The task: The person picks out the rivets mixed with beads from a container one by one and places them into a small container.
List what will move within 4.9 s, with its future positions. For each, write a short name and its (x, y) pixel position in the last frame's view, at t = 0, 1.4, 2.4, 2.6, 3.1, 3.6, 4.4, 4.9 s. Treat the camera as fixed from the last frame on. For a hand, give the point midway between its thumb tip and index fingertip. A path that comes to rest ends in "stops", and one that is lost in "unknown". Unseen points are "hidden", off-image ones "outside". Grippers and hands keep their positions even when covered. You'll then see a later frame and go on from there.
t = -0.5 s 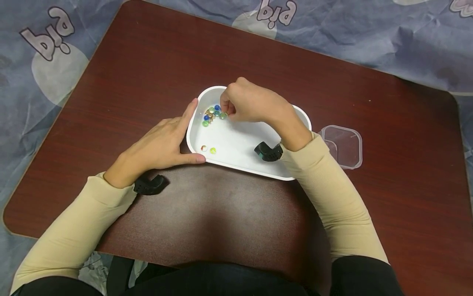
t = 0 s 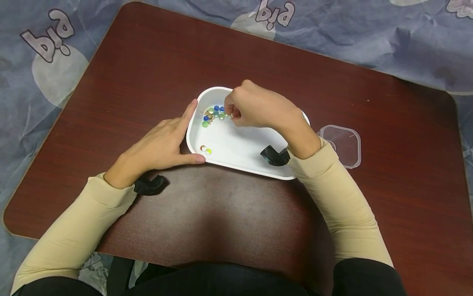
small gold rivet: (231, 117) (256, 120) (287, 114) (294, 113) (313, 111) (337, 112) (376, 114) (365, 127)
right hand: (241, 117) (268, 121) (297, 117) (304, 116) (324, 115) (346, 116) (383, 119) (399, 122)

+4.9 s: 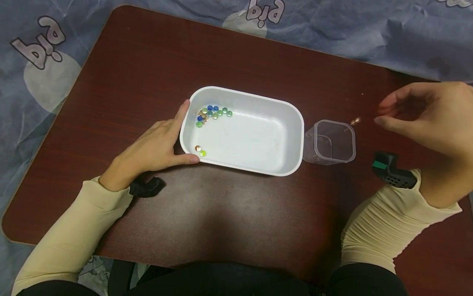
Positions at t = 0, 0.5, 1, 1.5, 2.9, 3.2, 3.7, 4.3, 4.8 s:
right hand: (388, 114) (387, 113) (366, 111) (345, 109) (300, 99) (289, 96) (277, 93) (262, 91) (237, 83)

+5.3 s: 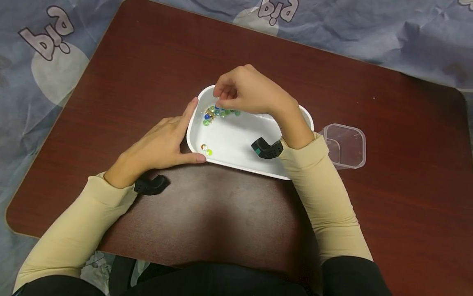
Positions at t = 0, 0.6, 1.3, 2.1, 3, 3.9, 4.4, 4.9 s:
small gold rivet: hidden hidden hidden hidden (210, 121) (214, 122) (218, 123) (222, 119)
right hand: (224, 101) (222, 116) (220, 124) (216, 122) (216, 122) (223, 121) (227, 121) (228, 118)

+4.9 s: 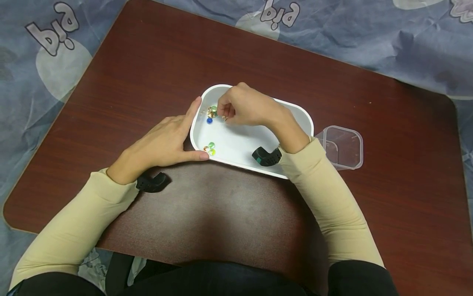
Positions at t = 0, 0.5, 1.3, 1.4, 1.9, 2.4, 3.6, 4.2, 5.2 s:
small gold rivet: (225, 118) (232, 113) (252, 111) (255, 113) (263, 114) (278, 114) (313, 113) (335, 112) (379, 118)
right hand: (232, 118) (236, 115) (256, 114) (258, 115) (268, 118) (282, 117) (317, 116) (339, 115) (384, 122)

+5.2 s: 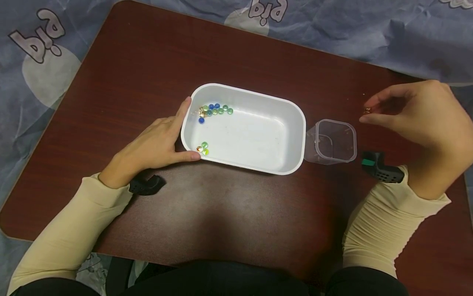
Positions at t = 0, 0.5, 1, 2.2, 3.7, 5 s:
right hand: (372, 114) (375, 118) (372, 114) (326, 106) (277, 104) (244, 103)

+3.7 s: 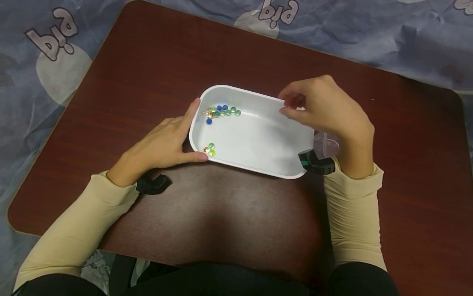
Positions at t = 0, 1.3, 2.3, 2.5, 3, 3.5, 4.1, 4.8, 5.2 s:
right hand: (288, 107) (254, 105) (223, 108) (220, 113) (216, 117) (218, 119) stops

